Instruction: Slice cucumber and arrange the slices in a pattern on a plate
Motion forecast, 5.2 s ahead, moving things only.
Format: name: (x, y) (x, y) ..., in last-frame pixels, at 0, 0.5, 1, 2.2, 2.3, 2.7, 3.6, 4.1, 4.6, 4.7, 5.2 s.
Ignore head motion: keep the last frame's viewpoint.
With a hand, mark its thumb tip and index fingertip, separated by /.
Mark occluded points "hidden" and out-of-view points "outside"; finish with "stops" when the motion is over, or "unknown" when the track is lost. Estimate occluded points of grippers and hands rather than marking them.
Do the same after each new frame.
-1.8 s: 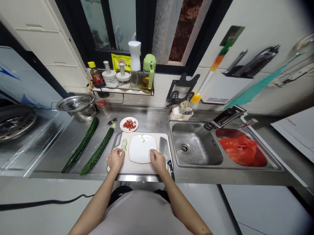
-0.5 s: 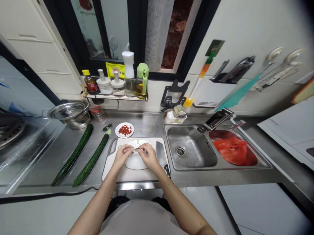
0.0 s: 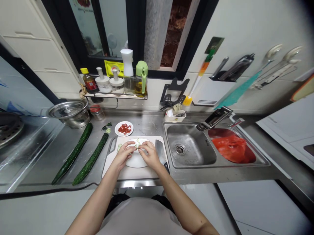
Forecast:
left hand: (137, 148)/(135, 142) (138, 148)/(135, 142) (138, 149)/(135, 143) (136, 144)/(136, 144) (136, 143)/(136, 144) (135, 142)/(136, 143) (136, 141)/(135, 141) stops
right hand: (139, 150)/(137, 148) (139, 150)/(138, 153) (140, 150)/(139, 153) (141, 142)/(140, 143) (141, 142)/(140, 143) (141, 140)/(140, 141) stops

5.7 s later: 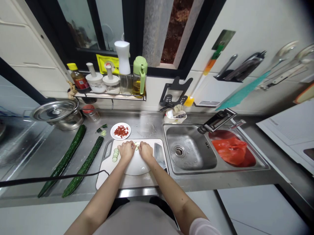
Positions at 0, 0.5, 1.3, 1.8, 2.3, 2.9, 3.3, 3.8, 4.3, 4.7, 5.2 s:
left hand: (135, 145)/(133, 146) (135, 144)/(133, 146) (135, 145)/(133, 147) (135, 145)/(133, 147) (134, 145)/(133, 147) (134, 145)/(133, 147) (135, 145)/(133, 147) (134, 146)/(133, 147) (131, 146)/(131, 147) (126, 159)/(127, 159) (114, 164)/(114, 163)
right hand: (139, 146)/(140, 145) (140, 147)/(141, 148) (144, 150)/(145, 151) (140, 148)/(138, 146) (139, 148)/(138, 147) (138, 145)/(139, 144) (138, 145)/(139, 143) (139, 144)/(139, 145) (143, 149)/(143, 150) (146, 159)/(145, 160) (150, 165)/(148, 167)

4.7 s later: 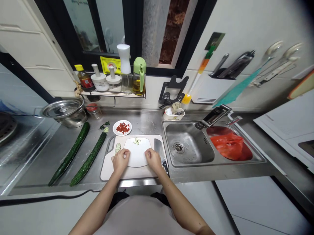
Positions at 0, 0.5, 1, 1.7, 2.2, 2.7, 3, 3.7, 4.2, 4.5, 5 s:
thin cucumber slice: hidden hidden (117, 153) (117, 153) (117, 152) (119, 148) (130, 151) (139, 150) (140, 154) (141, 154) (144, 155)
left hand: (129, 152)/(129, 152) (117, 156)/(118, 156) (117, 156)/(114, 154) (117, 154)/(117, 153) (118, 153)/(116, 153) (120, 148)/(119, 147) (130, 150)/(129, 145) (134, 145)/(135, 144) (139, 151)/(138, 149) (141, 152)/(140, 150) (144, 152)/(141, 145)
right hand: (147, 152)/(146, 153) (151, 157)/(149, 159) (151, 157)/(149, 160) (150, 160)/(148, 163) (150, 160)/(149, 163) (147, 157)/(146, 159) (140, 150)/(139, 150) (141, 148)/(141, 149) (142, 153)/(143, 154) (142, 153)/(143, 154) (146, 153)/(146, 153)

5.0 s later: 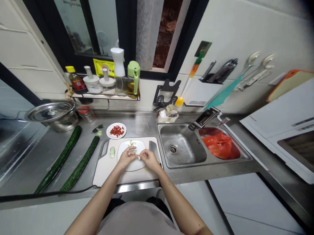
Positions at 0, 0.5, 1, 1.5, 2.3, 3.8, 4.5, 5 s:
thin cucumber slice: (139, 157) (141, 157) (142, 154) (141, 153) stops
left hand: (138, 155)/(136, 148) (140, 155)/(138, 149) (140, 154)/(142, 150) (139, 153)/(140, 152) (141, 152)/(142, 151) stops

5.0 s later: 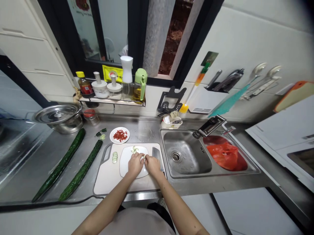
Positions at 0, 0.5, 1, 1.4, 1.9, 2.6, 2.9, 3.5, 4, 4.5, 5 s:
thin cucumber slice: (114, 161) (114, 161) (114, 161) (114, 161) (114, 158) (131, 153) (131, 153) (133, 154) stops
left hand: (142, 158)/(144, 156) (123, 162)/(123, 159) (115, 161)/(111, 161) (115, 161)/(112, 162) (116, 158)/(114, 158) (130, 153)/(128, 151) (129, 150)/(130, 152) (132, 152)/(131, 149) (133, 155)/(130, 148) (132, 156)/(129, 148) (134, 157)/(132, 149)
right hand: (146, 159)/(145, 158) (150, 160)/(148, 160) (150, 162)/(148, 161) (150, 162)/(147, 162) (148, 161)/(145, 160) (133, 152)/(132, 153) (134, 151)/(134, 152) (135, 154)/(135, 155) (134, 155)/(134, 155) (133, 156)/(133, 158) (135, 157)/(135, 159)

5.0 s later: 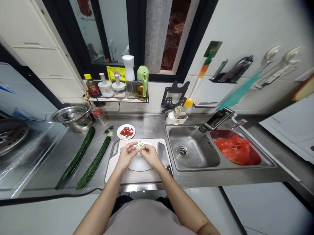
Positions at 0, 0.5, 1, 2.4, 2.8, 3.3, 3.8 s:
thin cucumber slice: (139, 148) (140, 149) (145, 151) (150, 152) stops
left hand: (140, 150)/(138, 143) (141, 150)/(138, 147) (145, 151)/(142, 150) (147, 153)/(148, 153) (147, 153)/(148, 152) (150, 152)/(149, 152) (150, 152)/(149, 153)
right hand: (141, 150)/(141, 152) (141, 150)/(142, 152) (149, 149)/(147, 151) (153, 150)/(152, 152) (153, 151)/(152, 151) (156, 149)/(153, 149) (156, 151)/(154, 150)

